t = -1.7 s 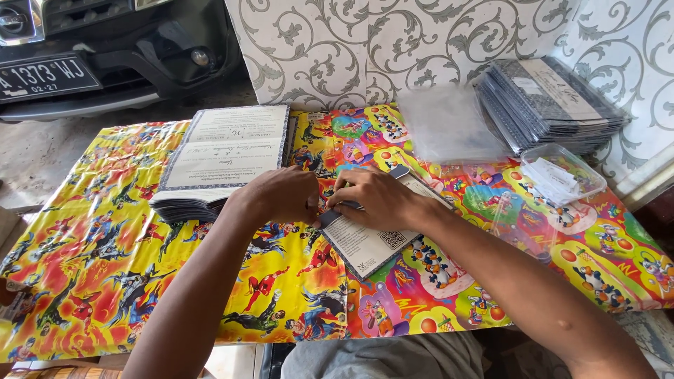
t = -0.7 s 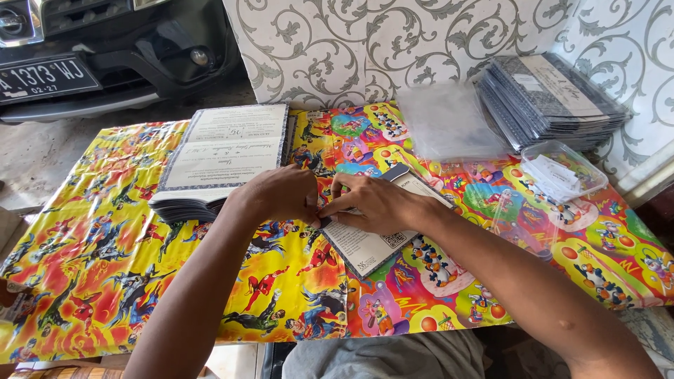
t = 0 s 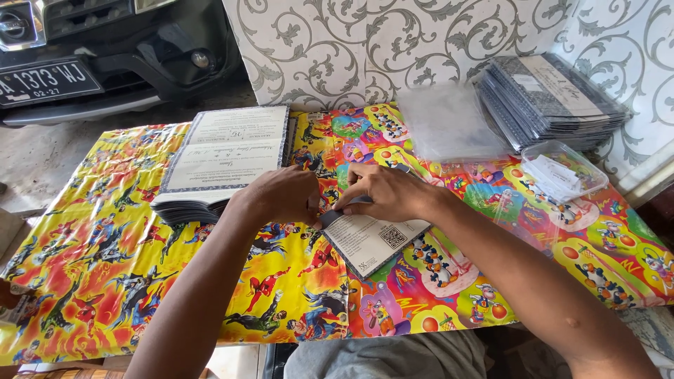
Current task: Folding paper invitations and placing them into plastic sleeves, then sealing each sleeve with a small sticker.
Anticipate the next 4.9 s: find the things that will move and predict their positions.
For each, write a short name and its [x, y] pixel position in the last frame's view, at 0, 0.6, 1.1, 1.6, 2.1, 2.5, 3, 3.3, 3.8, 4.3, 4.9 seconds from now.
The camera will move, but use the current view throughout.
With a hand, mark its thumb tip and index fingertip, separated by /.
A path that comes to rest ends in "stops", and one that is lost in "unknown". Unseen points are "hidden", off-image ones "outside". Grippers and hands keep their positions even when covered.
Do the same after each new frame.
navy and cream folded invitation: [383, 219] [384, 219] [384, 219] [385, 219] [385, 219] [385, 219] [384, 222] [384, 224] [354, 161] [356, 176] [355, 190]
left hand: [324, 229]/[314, 221] [323, 230]/[315, 220] [323, 230]/[315, 220] [323, 230]/[313, 221] [320, 230]/[312, 222] [329, 218]/[316, 216] [330, 226]/[318, 219] [326, 216]/[321, 209] [331, 160]/[323, 141] [354, 214]/[356, 217] [365, 239]/[355, 213]
right hand: [346, 208]/[339, 213] [372, 194]/[366, 193] [393, 179]/[391, 175] [405, 171]/[402, 166] [400, 169]/[394, 163] [403, 171]/[392, 168] [377, 189]/[385, 181] [369, 181]/[378, 178] [376, 138]/[379, 127] [388, 182]/[389, 179] [376, 198]/[385, 193]

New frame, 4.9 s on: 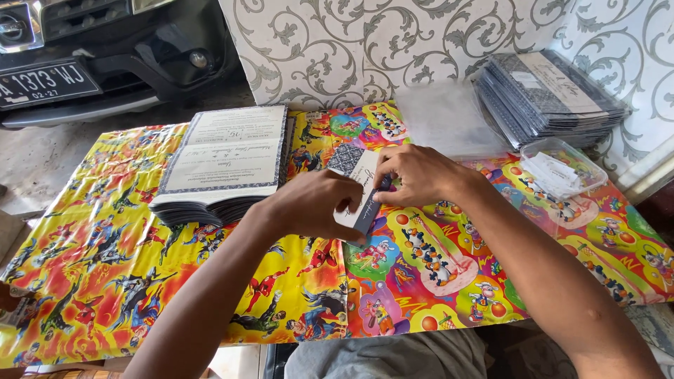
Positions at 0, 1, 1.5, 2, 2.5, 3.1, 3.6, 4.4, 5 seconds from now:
navy and cream folded invitation: [353, 189] [353, 190] [354, 191] [354, 191] [354, 191] [353, 191] [353, 192] [388, 219] [387, 215]
left hand: [362, 239]/[352, 213] [362, 252]/[358, 191] [361, 252]/[360, 191] [360, 250]/[358, 191] [360, 252]/[358, 192] [359, 251]/[357, 192] [358, 251]/[357, 193] [354, 220]/[359, 205] [345, 229]/[310, 214]
right hand: [374, 197]/[383, 192] [357, 251]/[370, 221] [358, 246]/[372, 221] [375, 208]/[392, 191] [393, 174]/[412, 167] [405, 157]/[415, 158] [409, 155]/[417, 157] [369, 176]/[370, 171] [337, 208]/[334, 207]

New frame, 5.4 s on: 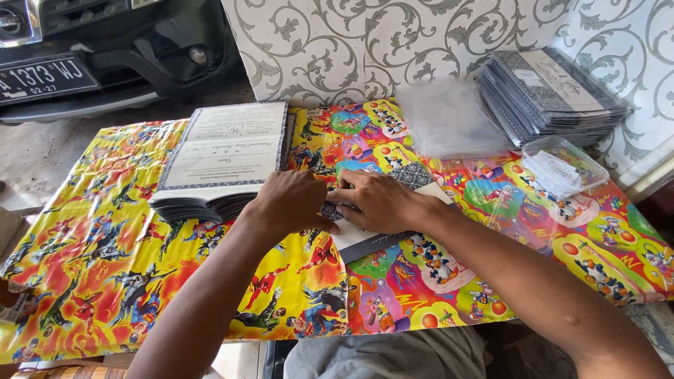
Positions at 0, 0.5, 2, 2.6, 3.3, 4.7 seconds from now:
navy and cream folded invitation: [388, 211] [388, 210] [389, 211] [389, 209] [389, 200] [296, 152]
left hand: [341, 230]/[310, 209] [340, 233]/[309, 215] [342, 233]/[311, 215] [341, 232]/[311, 215] [356, 197]/[355, 157] [293, 109]/[260, 81]
right hand: [339, 207]/[327, 202] [341, 205]/[334, 200] [433, 161]/[416, 160] [421, 170]/[419, 161] [390, 165]/[397, 148] [349, 185]/[339, 180]

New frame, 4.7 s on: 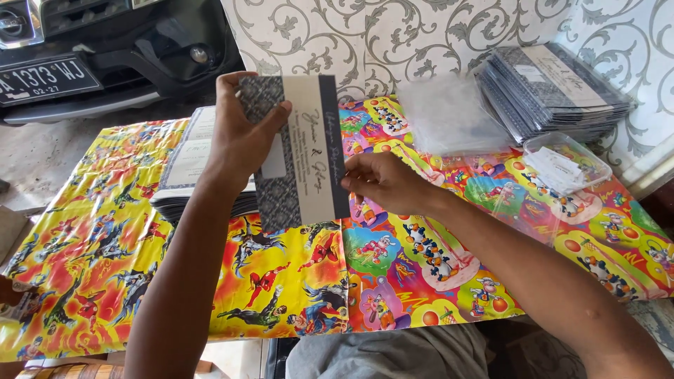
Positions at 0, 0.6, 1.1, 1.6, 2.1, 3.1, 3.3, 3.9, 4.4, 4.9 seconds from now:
navy and cream folded invitation: [295, 151] [297, 198] [290, 210] stops
clear plastic sleeve: hidden hidden hidden [444, 116] [445, 118] [406, 129] [388, 159] [378, 142] [383, 131] [357, 121]
left hand: [291, 108]/[258, 80] [300, 140]/[275, 104] [332, 160]/[315, 134] [352, 169]/[340, 143] [355, 171]/[341, 146] [359, 169]/[340, 107] [354, 160]/[344, 126] [346, 154]/[338, 140] [340, 139]/[332, 133] [333, 127]/[329, 125]
right hand: [348, 183]/[338, 178] [341, 214]/[332, 193] [384, 169]/[379, 165] [451, 147]/[453, 141] [444, 133]/[447, 134] [368, 144]/[369, 143] [362, 151]/[360, 150] [410, 93]/[415, 91] [417, 93]/[438, 63] [396, 114]/[424, 78]

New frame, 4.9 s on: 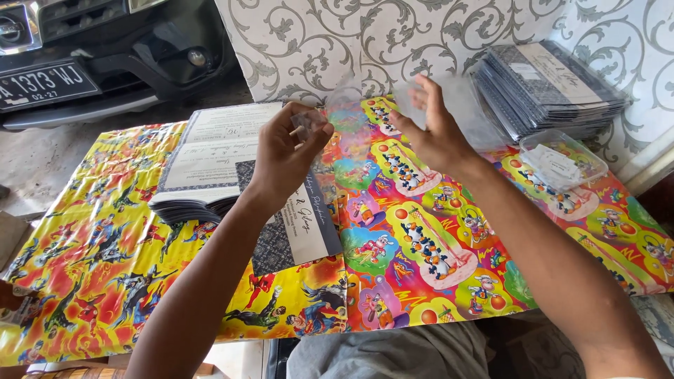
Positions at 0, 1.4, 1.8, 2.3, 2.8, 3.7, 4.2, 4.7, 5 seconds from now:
clear plastic sleeve: [353, 121] [353, 132] [359, 132] [365, 117] [363, 122] [347, 154] [349, 154] [348, 154] [346, 159]
left hand: [329, 127]/[324, 125] [308, 104]/[294, 133] [304, 102]/[295, 124] [300, 106]/[303, 111] [300, 107]/[307, 122] [335, 130]/[336, 135] [359, 158]/[368, 144] [366, 174]/[367, 125] [345, 147]/[323, 97]
right hand: [391, 113]/[419, 77] [392, 115]/[391, 112] [400, 108]/[402, 107] [421, 90]/[420, 89] [415, 97]/[417, 95] [354, 154]/[349, 124] [360, 162]/[356, 119] [367, 151]/[354, 125] [382, 129]/[370, 120]

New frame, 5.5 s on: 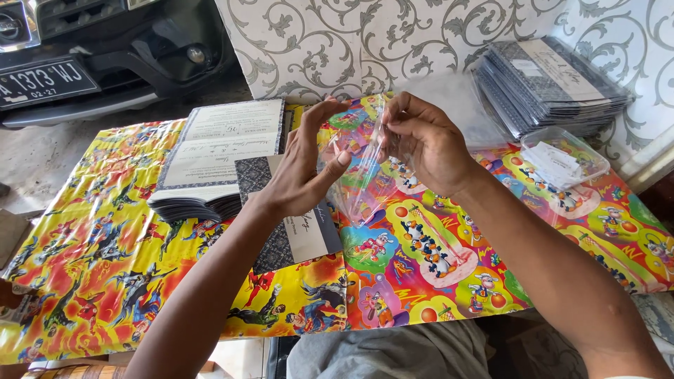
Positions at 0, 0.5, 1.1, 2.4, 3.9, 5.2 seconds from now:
navy and cream folded invitation: [288, 210] [288, 210] [288, 210] [288, 210] [306, 184] [378, 118]
clear plastic sleeve: [353, 163] [348, 179] [301, 179] [286, 188] [262, 161] [299, 170]
left hand: [349, 156]/[338, 101] [328, 129]/[315, 94] [300, 136]/[287, 95] [319, 131]/[325, 115] [264, 123]/[284, 91] [287, 137]/[302, 116]
right hand: [393, 123]/[387, 119] [405, 105]/[409, 83] [358, 148]/[370, 126] [348, 173]/[335, 160] [338, 179]/[338, 173] [411, 88]/[414, 89]

